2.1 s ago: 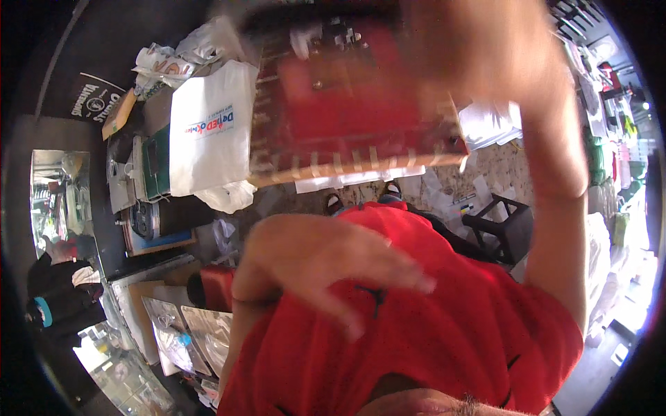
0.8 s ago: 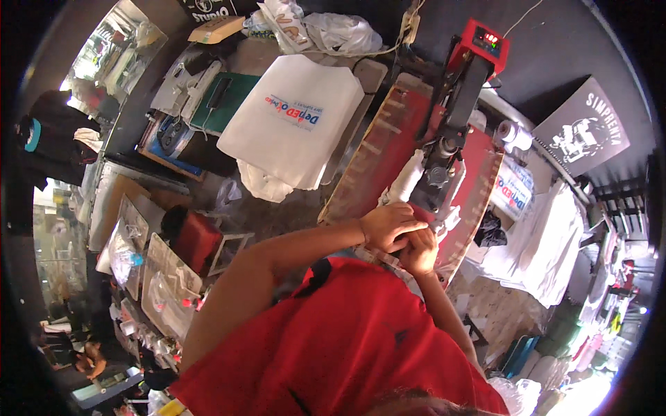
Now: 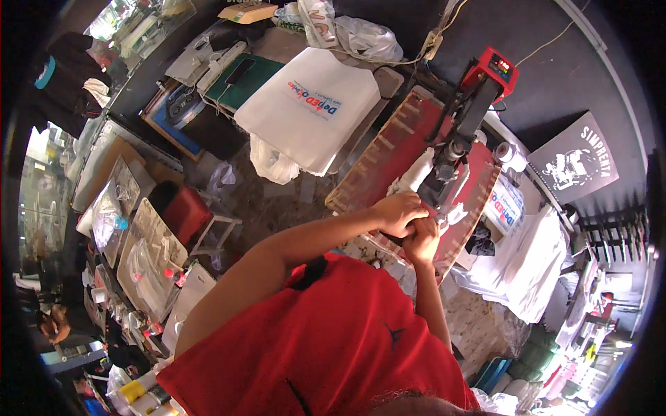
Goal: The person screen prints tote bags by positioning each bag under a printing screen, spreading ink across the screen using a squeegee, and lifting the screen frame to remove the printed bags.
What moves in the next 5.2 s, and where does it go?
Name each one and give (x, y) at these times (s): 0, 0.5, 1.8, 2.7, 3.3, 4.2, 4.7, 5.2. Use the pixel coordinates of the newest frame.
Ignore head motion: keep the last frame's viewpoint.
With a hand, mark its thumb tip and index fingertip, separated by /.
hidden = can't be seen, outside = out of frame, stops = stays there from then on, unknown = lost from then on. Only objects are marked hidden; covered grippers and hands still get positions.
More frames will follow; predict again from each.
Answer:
red heat press lid with lever: (425, 177) (425, 181) (428, 181) (432, 181) (436, 204) (533, 256) stops
black cloth wad: (480, 241) (480, 241) (480, 241) (480, 241) (480, 241) (480, 241) (463, 252) (473, 286)
left hand: (413, 229)/(423, 216) (413, 228)/(423, 215) (413, 228)/(424, 214) (413, 226)/(424, 212) (445, 165)/(424, 154) (282, 176)/(279, 186) (352, 267)/(347, 269) (441, 280)/(447, 268)
right hand: (414, 227)/(413, 223) (413, 228)/(412, 224) (414, 228)/(413, 223) (411, 225)/(412, 221) (388, 228)/(399, 226) (459, 243)/(480, 226) (446, 250)/(454, 240) (469, 287)/(460, 276)

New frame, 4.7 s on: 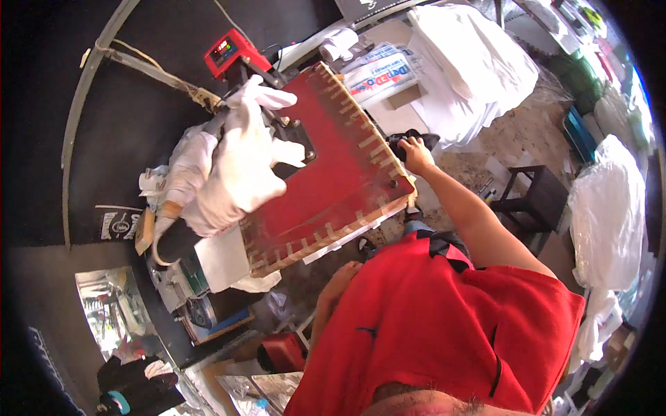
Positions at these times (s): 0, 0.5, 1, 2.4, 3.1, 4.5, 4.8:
black cloth wad: (412, 144) (427, 175) (421, 214) (371, 201) (293, 196) hidden (290, 171)
left hand: (363, 267)/(366, 269) (407, 202)/(406, 181) (414, 218)/(412, 196) (344, 207)/(333, 191) (348, 231)/(335, 198) (332, 232)/(312, 221) (295, 247)/(289, 251)
right hand: (408, 155)/(403, 142) (438, 167)/(424, 169) (423, 200)/(402, 207) (357, 203)/(358, 190) (300, 183)/(301, 176) (297, 190)/(298, 182) (302, 160)/(303, 152)

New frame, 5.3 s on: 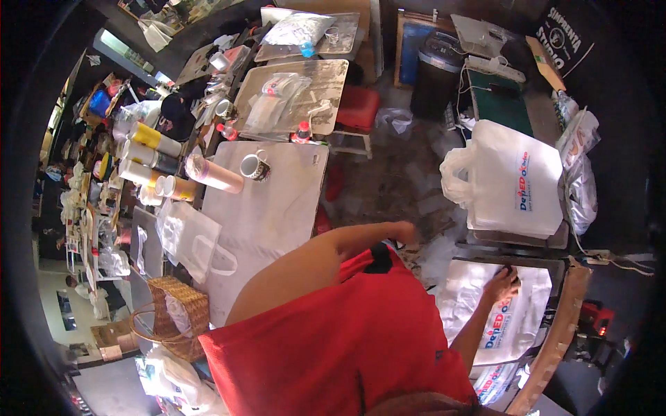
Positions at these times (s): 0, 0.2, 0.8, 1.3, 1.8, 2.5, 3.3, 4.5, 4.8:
black cloth wad: (507, 275) (495, 320) (482, 327) (493, 307) (503, 287) (503, 290) (491, 346) (446, 393) (348, 351)
clear logo transfer film: (499, 320) (499, 320) (499, 320) (499, 320) (499, 320) (499, 320) (499, 320) (470, 385) (377, 365)
left hand: (410, 246)/(408, 239) (403, 254)/(402, 248) (477, 281)/(481, 275) (486, 278)/(500, 278) (482, 275)/(495, 271) (486, 266)/(495, 272) (494, 270)/(507, 262) (475, 238)/(473, 234) (462, 238)/(459, 229)
right hand: (506, 277)/(515, 276) (495, 314)/(505, 309) (475, 326)/(486, 324) (505, 290)/(517, 290) (498, 286)/(505, 285) (491, 276)/(504, 278) (489, 335)/(497, 342) (449, 390)/(448, 391) (363, 357)/(354, 352)

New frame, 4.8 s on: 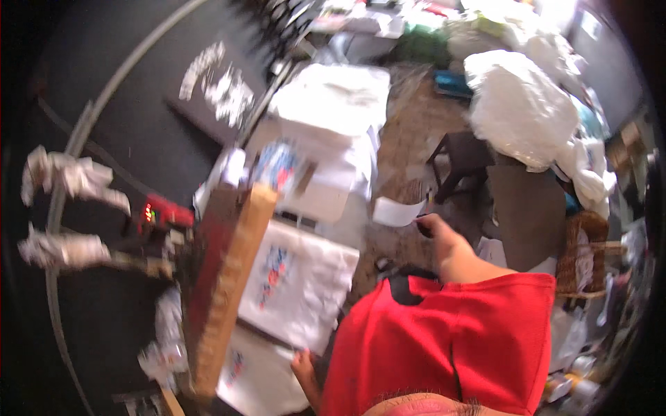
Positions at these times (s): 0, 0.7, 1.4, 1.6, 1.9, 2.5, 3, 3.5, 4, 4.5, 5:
black cloth wad: (425, 225) (322, 186) (326, 181) stops
white tote bag: (297, 286) (293, 290) (274, 330) (242, 370) (240, 382) (242, 372) stops
white tote bag: hidden hidden hidden hidden hidden hidden hidden (355, 95) (349, 91) (355, 83) (432, 135)
left hand: (305, 351)/(307, 358) (306, 349)/(307, 348) (280, 360)/(287, 356) (265, 401)/(272, 397) (271, 409)/(279, 407) (278, 409)/(284, 412) (289, 393)/(295, 395) (399, 222)/(401, 221) (353, 137)/(353, 143) (336, 86)/(338, 86) (399, 174)/(401, 175)
right hand: (410, 219)/(419, 222) (328, 205)/(332, 189) (320, 289)/(319, 286) (287, 332)/(289, 328) (275, 358)/(278, 354) (284, 352)/(284, 341) (373, 288)/(376, 280) (436, 238)/(439, 233) (471, 209)/(471, 211) (472, 197)/(471, 200) (463, 164)/(447, 172)

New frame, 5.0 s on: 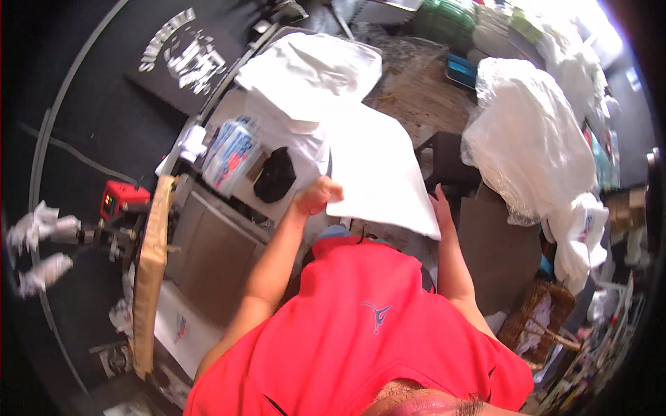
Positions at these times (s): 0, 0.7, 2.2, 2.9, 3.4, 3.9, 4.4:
white tote bag: (380, 172) (254, 285) (228, 280) (231, 277) (231, 273) stops
left hand: (342, 195)/(344, 196) (258, 321)/(261, 315) (198, 293)/(199, 295) (212, 299)/(214, 301) (211, 299)/(213, 301) (170, 362)/(172, 359) (110, 340)/(114, 349)
right hand: (436, 187)/(416, 188) (330, 221)/(318, 206) (247, 234)/(251, 223) stops

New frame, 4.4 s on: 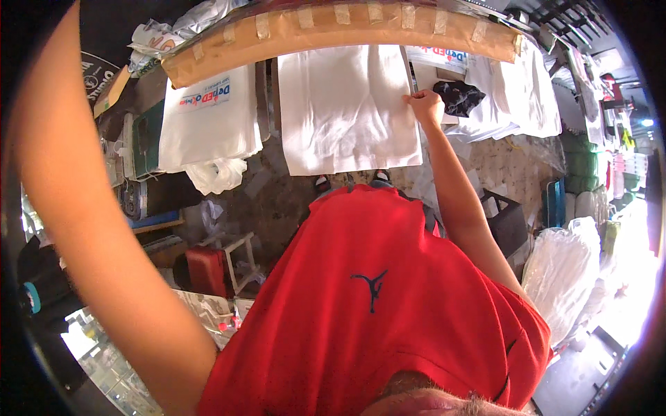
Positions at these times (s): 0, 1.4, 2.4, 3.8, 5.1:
red heat press lid with lever: (338, 23) (369, 71) (375, 75) (351, 57) (351, 57)
white tote bag: (349, 106) hidden hidden (353, 137) (353, 137)
clear logo transfer film: hidden (434, 53) (464, 101) (435, 188) (346, 83)
left hand: (147, 13)/(135, 29) (345, 146)/(336, 153) (298, 152)/(291, 164) (403, 175)/(415, 164) (305, 93)/(293, 81)
right hand: (404, 97)/(413, 100) (445, 68)/(466, 78) (481, 114)/(479, 105) (463, 194)/(466, 195) (382, 81)/(388, 77)

